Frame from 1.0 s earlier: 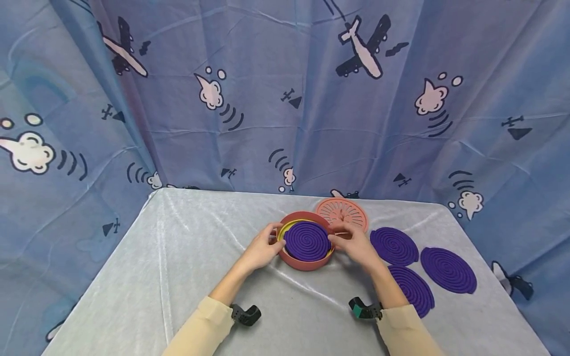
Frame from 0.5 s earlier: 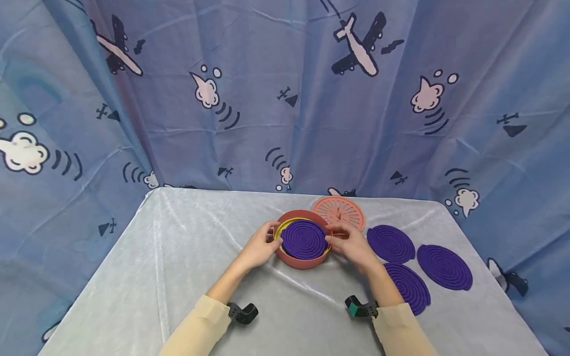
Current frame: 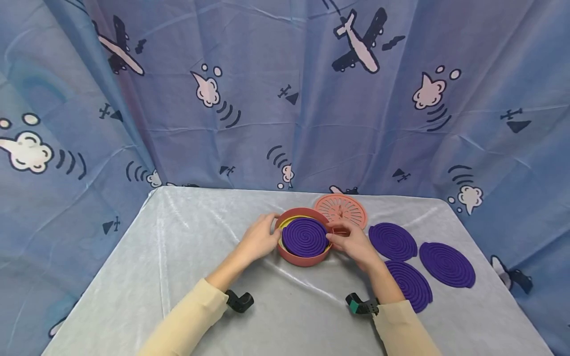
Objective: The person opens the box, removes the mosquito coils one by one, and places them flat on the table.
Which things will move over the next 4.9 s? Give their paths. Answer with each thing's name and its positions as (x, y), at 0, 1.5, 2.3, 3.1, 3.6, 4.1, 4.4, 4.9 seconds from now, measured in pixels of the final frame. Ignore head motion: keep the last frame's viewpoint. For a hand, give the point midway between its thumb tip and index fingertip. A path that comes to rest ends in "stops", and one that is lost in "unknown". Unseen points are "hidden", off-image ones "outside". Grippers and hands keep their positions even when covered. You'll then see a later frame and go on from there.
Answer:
purple spiral mosquito coil: (305, 237) (308, 238) (308, 237) (307, 235) (303, 229) (283, 221) (260, 217) (221, 219)
left hand: (290, 221) (315, 218) (316, 219) (320, 222) (315, 214) (295, 205) (271, 201) (226, 205)

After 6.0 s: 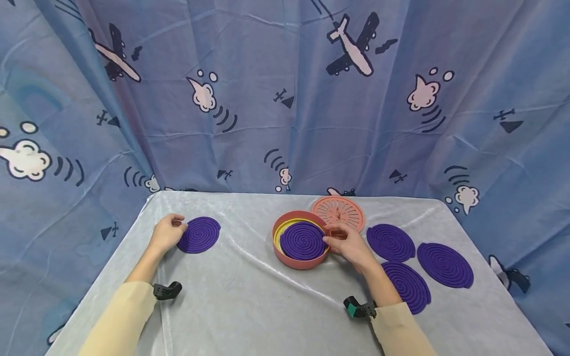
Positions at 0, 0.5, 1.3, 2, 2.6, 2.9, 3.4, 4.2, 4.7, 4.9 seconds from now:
left hand: (195, 220) (218, 211) (269, 211) (307, 211) (315, 215) (316, 218) (317, 219) (318, 223) (317, 221) (313, 215)

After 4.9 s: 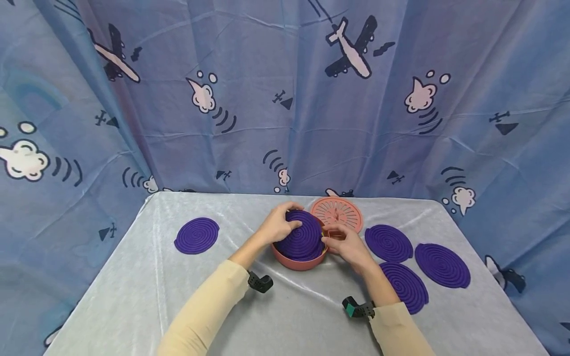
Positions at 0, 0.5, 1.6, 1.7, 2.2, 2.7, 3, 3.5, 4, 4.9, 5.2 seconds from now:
purple spiral mosquito coil: (298, 233) (284, 220) (243, 231) stops
left hand: (312, 215) (296, 201) (253, 214) (254, 217) (257, 214) (270, 211) (282, 212) (299, 216) (308, 218) (315, 221) (315, 221)

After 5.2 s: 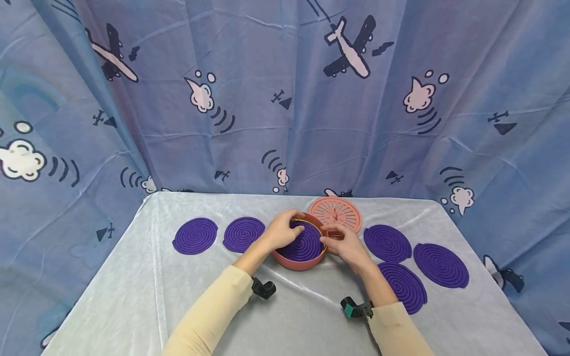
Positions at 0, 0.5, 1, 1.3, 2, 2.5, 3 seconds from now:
purple spiral mosquito coil: (299, 241) (299, 240) (298, 237) (295, 230) (261, 231) (227, 246) (210, 269)
left hand: (314, 221) (314, 225) (314, 220) (310, 212) (274, 211) (241, 226) (225, 249)

